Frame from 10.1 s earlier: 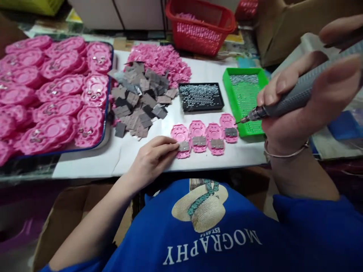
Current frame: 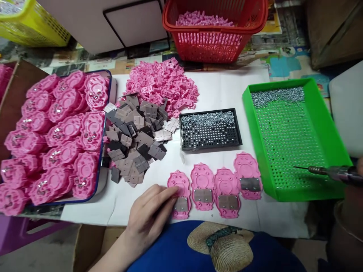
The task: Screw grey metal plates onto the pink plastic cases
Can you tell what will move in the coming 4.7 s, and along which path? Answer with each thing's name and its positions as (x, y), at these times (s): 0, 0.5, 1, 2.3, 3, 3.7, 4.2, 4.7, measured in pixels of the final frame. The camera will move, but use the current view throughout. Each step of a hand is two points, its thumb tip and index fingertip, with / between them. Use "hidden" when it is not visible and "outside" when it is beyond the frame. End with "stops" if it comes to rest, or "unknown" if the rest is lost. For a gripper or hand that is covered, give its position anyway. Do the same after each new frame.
left hand: (171, 200)/(180, 189) (173, 202)/(178, 192) (178, 184)/(186, 176) (212, 118)/(208, 120) (206, 113)/(205, 117) (193, 104)/(195, 108) (188, 128)/(189, 129) (185, 138)/(185, 137)

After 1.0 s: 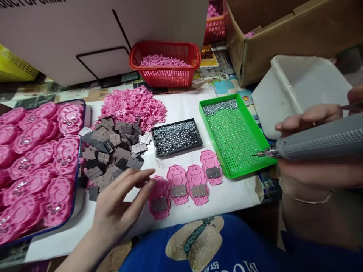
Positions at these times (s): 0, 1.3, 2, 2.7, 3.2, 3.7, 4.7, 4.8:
grey electric screwdriver: (326, 142) (196, 172) stops
left hand: (152, 183)/(156, 175) (177, 129)/(176, 130) (169, 126)/(170, 129) (157, 121)/(157, 123) (156, 138)/(154, 139) (154, 146)/(151, 145) (136, 146)/(145, 129) (140, 148)/(146, 128)
right hand: outside/(331, 89) (213, 111)/(214, 112) (216, 107)/(213, 106) (213, 107)/(214, 109) (293, 119)/(306, 124) (273, 206)/(277, 213) (152, 182)/(147, 187) (149, 182)/(143, 188)

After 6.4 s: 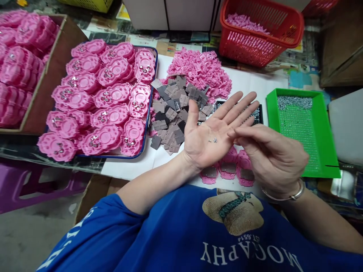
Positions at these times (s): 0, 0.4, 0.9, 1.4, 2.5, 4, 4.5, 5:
pink case with grey plate: (209, 175) (209, 175) (209, 175) (209, 175) (209, 175) hidden (211, 159) hidden
pink case with grey plate: (228, 165) (228, 165) (228, 165) (228, 165) (228, 165) hidden (230, 159) (213, 166)
pink case with grey plate: (245, 168) (245, 168) (245, 168) (245, 168) (245, 168) hidden (244, 168) (235, 173)
pink case with dark grey plate: hidden hidden hidden hidden hidden hidden (266, 157) (251, 159)
left hand: (197, 112)/(243, 85) (192, 103)/(242, 89) (193, 102)/(238, 93) (195, 100)/(244, 100) (196, 100)/(243, 99) (350, 62)/(361, 81) (232, 189)/(242, 167) (209, 185)/(221, 166)
right hand: (236, 144)/(233, 133) (234, 146)/(229, 138) (225, 144)/(216, 140) (223, 139)/(224, 140) (232, 134)/(230, 136) unknown

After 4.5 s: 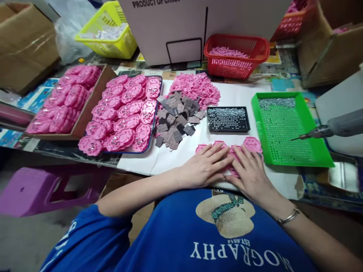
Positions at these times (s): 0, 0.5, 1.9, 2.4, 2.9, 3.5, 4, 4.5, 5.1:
pink case with grey plate: (202, 152) hidden (178, 156) stops
pink case with grey plate: (220, 153) (205, 157) (194, 152) stops
pink case with grey plate: (234, 160) (222, 163) (213, 156) stops
pink case with dark grey plate: (253, 150) (236, 151) (236, 154) stops
small pink plastic pins: hidden hidden hidden hidden hidden hidden (248, 138) (245, 139) (240, 141)
left hand: (224, 180)/(232, 159) (202, 176)/(211, 158) (186, 85)/(188, 85) (224, 144)/(227, 142) (214, 141)/(218, 141) (213, 141)/(216, 141) (238, 178)/(246, 164) (226, 177)/(235, 168) (224, 178)/(233, 172)
right hand: (226, 176)/(228, 156) (225, 167)/(224, 151) (208, 96)/(212, 92) (228, 21)/(230, 42) (222, 41)/(228, 46) (217, 29)/(214, 38) (244, 133)/(237, 134) (238, 141)/(236, 141) (230, 144)/(233, 148)

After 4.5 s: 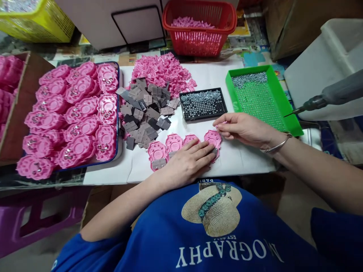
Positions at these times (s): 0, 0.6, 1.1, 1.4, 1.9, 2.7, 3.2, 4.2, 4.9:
small pink plastic pins: (222, 124) (218, 127) (215, 129) (214, 130) (208, 128) hidden hidden hidden hidden
left hand: (209, 167)/(217, 155) (207, 168)/(216, 159) (205, 167)/(215, 160) (205, 167)/(216, 160) (204, 167)/(216, 159) (199, 171)/(205, 160) (199, 175)/(204, 163) (196, 174)/(202, 163) (182, 172)/(186, 163)
right hand: (216, 127)/(214, 127) (210, 131)/(213, 134) (207, 133)/(211, 132) (210, 125)/(215, 129) (204, 129)/(196, 130) (195, 136)/(197, 138) (194, 137)/(197, 141) (187, 126)/(184, 129) (169, 135)/(175, 138)

